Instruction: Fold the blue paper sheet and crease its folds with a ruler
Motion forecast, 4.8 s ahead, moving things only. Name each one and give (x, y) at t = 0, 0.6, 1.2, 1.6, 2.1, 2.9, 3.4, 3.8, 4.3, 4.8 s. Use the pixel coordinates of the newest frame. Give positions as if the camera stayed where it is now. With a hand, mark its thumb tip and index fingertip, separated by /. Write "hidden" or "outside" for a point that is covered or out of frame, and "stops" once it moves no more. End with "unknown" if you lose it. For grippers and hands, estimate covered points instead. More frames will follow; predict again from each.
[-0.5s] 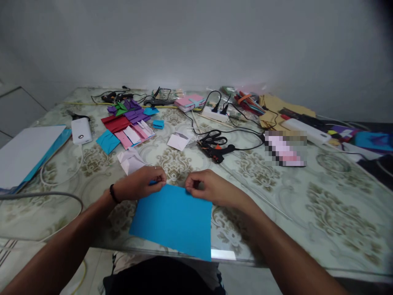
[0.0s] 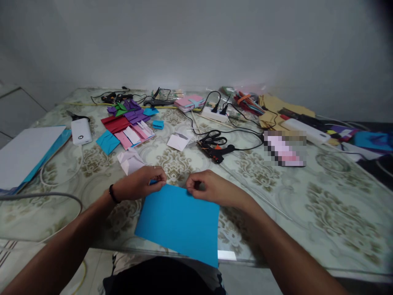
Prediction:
large blue paper sheet: (180, 220) (182, 226) (183, 230) (183, 231) (182, 232) (189, 232) (194, 226) (191, 227) (193, 219) (187, 230)
left hand: (166, 183)/(163, 188) (167, 185)/(164, 188) (167, 184)/(164, 188) (167, 184)/(165, 187) (168, 183)/(166, 187) (170, 184)/(169, 188) (170, 182)/(168, 186) (171, 182)/(169, 186) (170, 182)/(168, 186) (174, 186)/(169, 190)
right hand: (191, 193)/(189, 195) (188, 196)/(187, 197) (186, 195)/(185, 197) (186, 196)/(184, 198) (185, 198)/(183, 199) (186, 195)/(183, 196) (185, 188)/(184, 190) (182, 184)/(184, 188) (184, 175)/(186, 180) (177, 183)/(179, 187)

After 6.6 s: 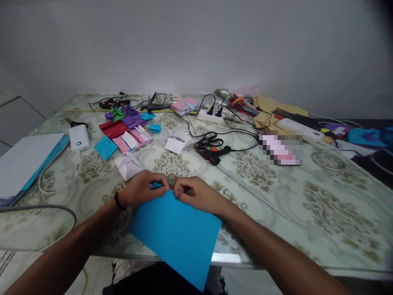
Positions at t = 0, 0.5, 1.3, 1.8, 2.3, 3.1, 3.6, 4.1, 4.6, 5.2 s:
large blue paper sheet: (176, 230) (177, 232) (181, 238) (177, 235) (177, 233) (176, 234) (178, 230) (171, 216) (168, 208) (165, 205)
left hand: (168, 189)/(167, 194) (169, 193)/(167, 196) (170, 197)/(170, 201) (169, 195)/(167, 199) (170, 193)/(167, 197) (168, 192)/(165, 196) (166, 185)/(163, 190) (157, 166)/(155, 172) (153, 162)/(149, 171) (151, 160)/(147, 169)
right hand: (177, 196)/(177, 198) (176, 198)/(177, 200) (177, 206)/(188, 210) (176, 206)/(194, 207) (176, 205)/(195, 206) (176, 205)/(197, 205) (177, 200)/(198, 202) (177, 193)/(197, 198) (178, 191)/(197, 197) (177, 188)/(196, 196)

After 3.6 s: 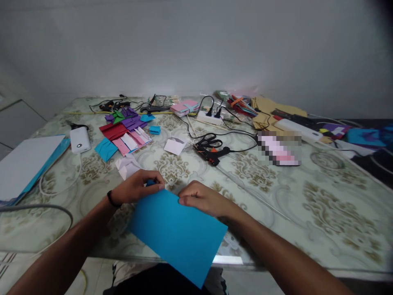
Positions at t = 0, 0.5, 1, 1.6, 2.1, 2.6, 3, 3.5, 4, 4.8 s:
large blue paper sheet: (177, 231) (170, 217) (167, 208) (164, 206) (161, 203) (160, 202) (159, 201) (159, 199) (158, 198) (156, 197)
left hand: (165, 186)/(162, 191) (157, 168)/(154, 173) (153, 163)/(148, 172) (150, 162)/(146, 170) (149, 160)/(144, 169) (147, 159)/(142, 169) (146, 159)/(142, 168) (145, 158)/(141, 167) stops
right hand: (176, 201)/(197, 203) (176, 194)/(196, 199) (177, 192)/(196, 198) stops

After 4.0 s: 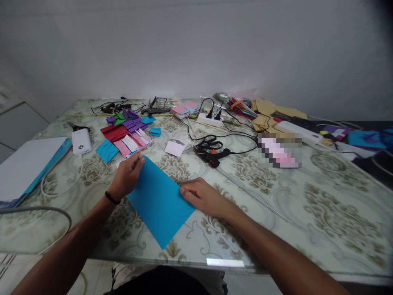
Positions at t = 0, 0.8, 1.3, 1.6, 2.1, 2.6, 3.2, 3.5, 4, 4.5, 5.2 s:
large blue paper sheet: (158, 200) (156, 199) (155, 198) (156, 197) (154, 197) (155, 195) (154, 194) (154, 194) (152, 193) (150, 191) (149, 191)
left hand: (144, 159)/(140, 168) (143, 159)/(139, 167) (141, 158)/(137, 166) (141, 157)/(137, 166) (141, 157)/(137, 165) (141, 157)/(137, 165) (140, 156)/(137, 165) (140, 156)/(136, 164) (138, 155)/(135, 162) (136, 154)/(133, 162) (135, 153)/(133, 161)
right hand: (179, 191)/(193, 199) (178, 191)/(192, 199) (177, 189)/(192, 199) (177, 189)/(192, 199) (175, 189)/(192, 199) (174, 186)/(193, 198) (175, 185)/(194, 198) (175, 185)/(194, 198) (176, 185)/(188, 205) stops

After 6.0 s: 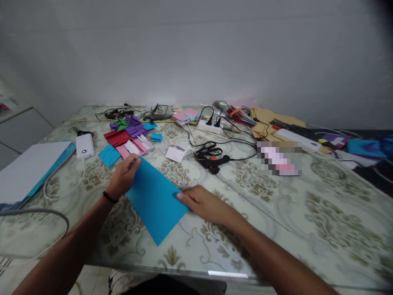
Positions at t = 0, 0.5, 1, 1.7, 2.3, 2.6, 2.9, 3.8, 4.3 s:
large blue paper sheet: (154, 199) (157, 201) (159, 205) (162, 210) (165, 217) (166, 221) (169, 222) (172, 230) (175, 229)
left hand: (140, 159)/(138, 167) (144, 162)/(141, 170) (146, 164)/(143, 172) (150, 167)/(148, 175) (155, 170)/(151, 179) (158, 174)/(155, 183) (160, 178)/(159, 183) (165, 187)/(168, 188) (165, 188)/(173, 175)

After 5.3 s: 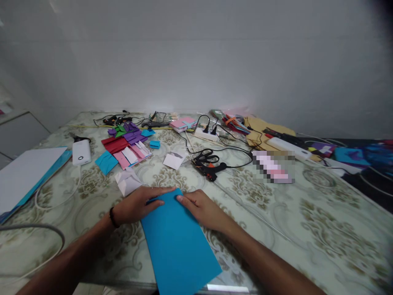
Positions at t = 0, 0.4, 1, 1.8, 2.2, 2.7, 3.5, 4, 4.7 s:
large blue paper sheet: (178, 245) (178, 247) (177, 250) (181, 249) (183, 245) (180, 248) (175, 250) (170, 249) (169, 215)
left hand: (165, 203)/(176, 189) (166, 205)/(178, 191) (165, 208)/(180, 194) (165, 208)/(180, 194) (165, 207)/(179, 193) (165, 208)/(179, 195) (163, 206)/(177, 195) (164, 202)/(176, 193) (161, 191)/(162, 192)
right hand: (176, 196)/(193, 209) (175, 197)/(193, 210) (176, 198)/(192, 211) (177, 194)/(184, 210) (179, 189)/(191, 205) (178, 192)/(190, 208) (177, 193)/(193, 208) (178, 192)/(194, 207) (197, 176)/(202, 196)

